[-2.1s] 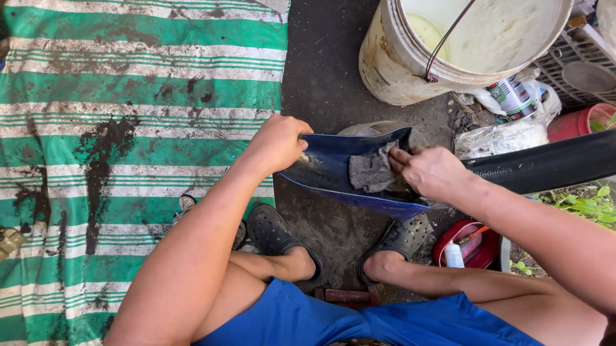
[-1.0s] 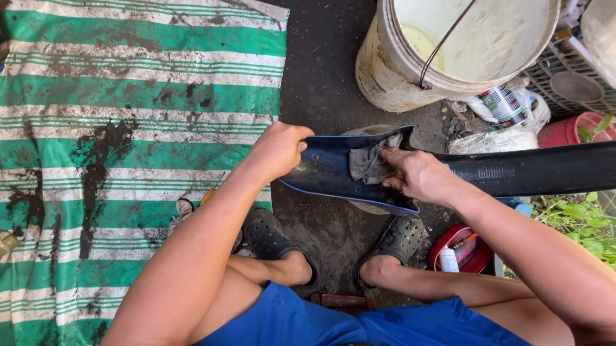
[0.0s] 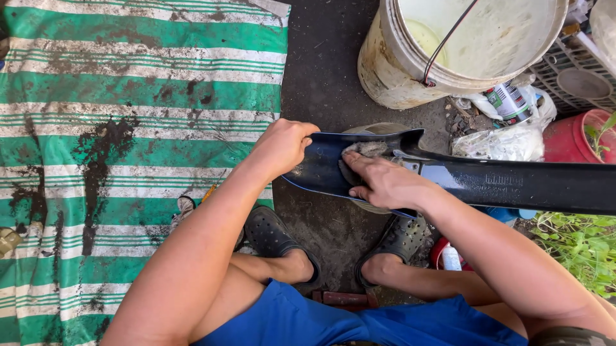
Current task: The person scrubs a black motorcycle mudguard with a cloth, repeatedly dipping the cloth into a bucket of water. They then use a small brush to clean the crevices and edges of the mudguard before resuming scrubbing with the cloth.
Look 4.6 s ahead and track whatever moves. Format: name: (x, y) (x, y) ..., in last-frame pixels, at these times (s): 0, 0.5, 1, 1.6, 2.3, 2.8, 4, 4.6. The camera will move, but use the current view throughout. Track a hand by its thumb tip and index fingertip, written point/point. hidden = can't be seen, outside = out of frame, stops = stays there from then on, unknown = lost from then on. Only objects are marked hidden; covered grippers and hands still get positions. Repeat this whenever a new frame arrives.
black and blue motorcycle mudguard: (452, 179) (455, 180) (454, 183) (452, 189) (453, 186) (454, 185) (460, 181) (465, 176)
grey cloth: (361, 159) (371, 169) (351, 175) (305, 168) (301, 158) (300, 167) (382, 157) (376, 168)
left hand: (308, 141)/(315, 132) (311, 136)/(316, 128) (288, 102)/(318, 119) (281, 105)/(309, 108) (279, 103)/(310, 102) (315, 136)/(317, 124) (302, 133)/(311, 125) (299, 134)/(307, 127)
right hand: (349, 191)/(345, 157) (379, 183)/(385, 165) (359, 184)/(357, 172) (312, 175)/(303, 158) (298, 165)/(300, 144) (299, 174)/(293, 162) (354, 176)/(373, 164) (379, 180)/(387, 163)

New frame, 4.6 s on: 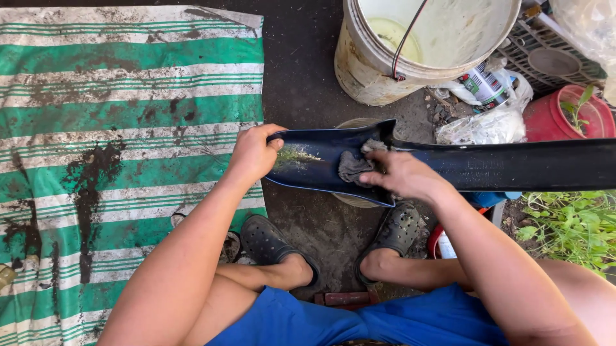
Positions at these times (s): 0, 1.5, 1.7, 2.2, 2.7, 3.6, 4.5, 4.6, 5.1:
black and blue motorcycle mudguard: (443, 163) (459, 161) (472, 161) (473, 169) (460, 170) (458, 171) (401, 188) (408, 187) (417, 185)
grey cloth: (358, 164) (389, 164) (390, 167) (391, 169) (389, 170) (388, 167) (389, 168) (389, 166) (391, 170)
right hand: (361, 176)/(369, 159) (382, 136)/(403, 140) (379, 159)/(396, 144) (391, 152)/(406, 147) (387, 151)/(402, 149) (392, 140)/(400, 148) (382, 148)/(408, 148) (384, 144)/(410, 151) (387, 145)/(411, 149)

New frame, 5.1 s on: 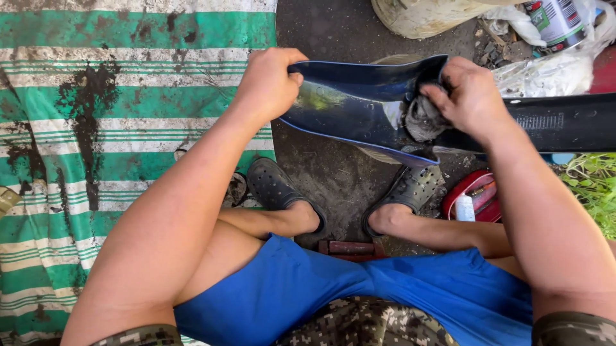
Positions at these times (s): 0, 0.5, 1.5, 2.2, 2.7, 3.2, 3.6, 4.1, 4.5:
black and blue motorcycle mudguard: (457, 137) (474, 140) (462, 116) (446, 113) (483, 117) (500, 122) (483, 127) (492, 122) (499, 112)
grey cloth: (424, 118) (426, 121) (431, 121) (423, 113) (403, 110) (392, 88) (413, 96) (413, 96) (403, 89)
left hand: (299, 74)/(306, 58) (297, 73)/(309, 63) (286, 65)/(295, 53) (291, 67)/(301, 55) (290, 65)/(303, 56) (302, 73)/(311, 62) (311, 73)/(322, 60) (315, 81)/(329, 70) (308, 81)/(321, 69)
right hand: (423, 87)/(453, 93) (430, 106)/(438, 96) (444, 133)/(488, 122) (440, 128)/(447, 107) (400, 110)/(402, 89) (417, 89)/(418, 78) (330, 94)/(349, 77) (342, 101)/(388, 77) (359, 121)/(404, 78)

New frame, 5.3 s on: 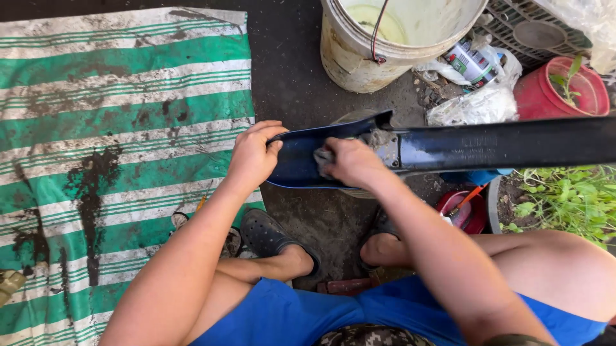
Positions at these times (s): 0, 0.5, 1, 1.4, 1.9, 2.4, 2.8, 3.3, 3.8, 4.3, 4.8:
black and blue motorcycle mudguard: (428, 148) (417, 170) (428, 154) (432, 156) (418, 148) (412, 148) (413, 150) (411, 144) (416, 149) stops
grey cloth: (327, 158) (429, 155) (384, 165) (371, 159) (391, 166) (392, 166) (378, 166) (389, 164) (331, 168) (351, 151) (349, 149)
left hand: (280, 140)/(287, 129) (276, 129)/(272, 123) (272, 126)/(277, 121) (280, 126)/(287, 121) (270, 121)/(276, 116) (269, 122)/(276, 117) (269, 119)/(276, 115) (268, 122)/(275, 117) (275, 119)/(282, 114) stops
right hand: (328, 169)/(328, 152) (465, 164)/(444, 151) (393, 174)/(391, 171) (372, 177)/(369, 177) (418, 179)/(412, 181) (424, 184)/(422, 182) (383, 183)/(378, 187) (411, 181)/(406, 183) (340, 164)/(331, 163) (350, 188)/(347, 181) (343, 195)/(323, 169)

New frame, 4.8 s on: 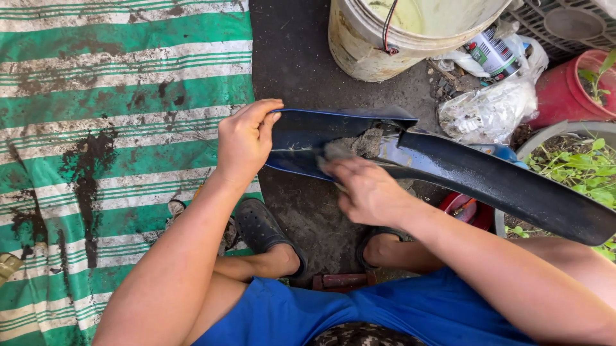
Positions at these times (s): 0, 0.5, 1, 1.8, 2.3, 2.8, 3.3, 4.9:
black and blue motorcycle mudguard: (428, 155) (430, 156) (430, 157) (430, 162) (430, 165) (434, 170) (413, 179) (262, 109)
grey cloth: (350, 149) (360, 149) (359, 150) (364, 154) (361, 162) (372, 164) (418, 163) (423, 140)
left hand: (274, 110)/(281, 105) (278, 115)/(286, 111) (276, 112)/(284, 108) (277, 110)/(283, 106) (278, 112)/(282, 110) (284, 116)/(288, 115) (277, 119)/(282, 111) (64, 135)/(72, 148)
right hand: (342, 198)/(322, 169) (361, 175)/(363, 172) (367, 206)/(351, 163) (389, 195)/(362, 171) (377, 215)/(367, 189) (368, 214)/(374, 184) (440, 188)/(428, 140) (459, 154)/(456, 147)

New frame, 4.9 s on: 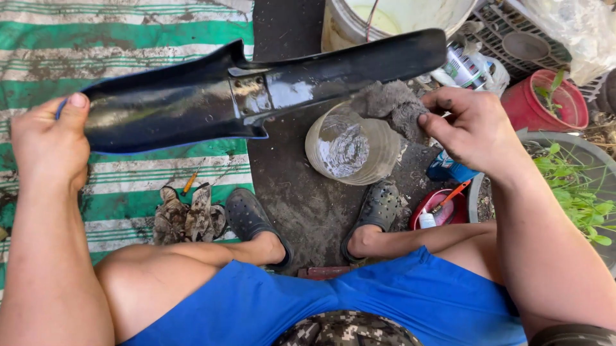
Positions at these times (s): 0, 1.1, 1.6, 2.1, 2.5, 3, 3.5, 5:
black and blue motorcycle mudguard: (260, 93) hidden hidden hidden (252, 81) (256, 72) (260, 73) (263, 73)
grey cloth: (397, 108) (345, 156) (356, 145) (346, 146) (353, 144) (347, 149) (339, 143) (343, 144)
right hand: (426, 118)/(423, 114) (348, 151)/(349, 152) (369, 148)/(365, 145) (358, 150)/(364, 152) (348, 175)/(351, 174) (353, 137)/(354, 123) (340, 146)/(347, 149) (340, 132)/(351, 126)

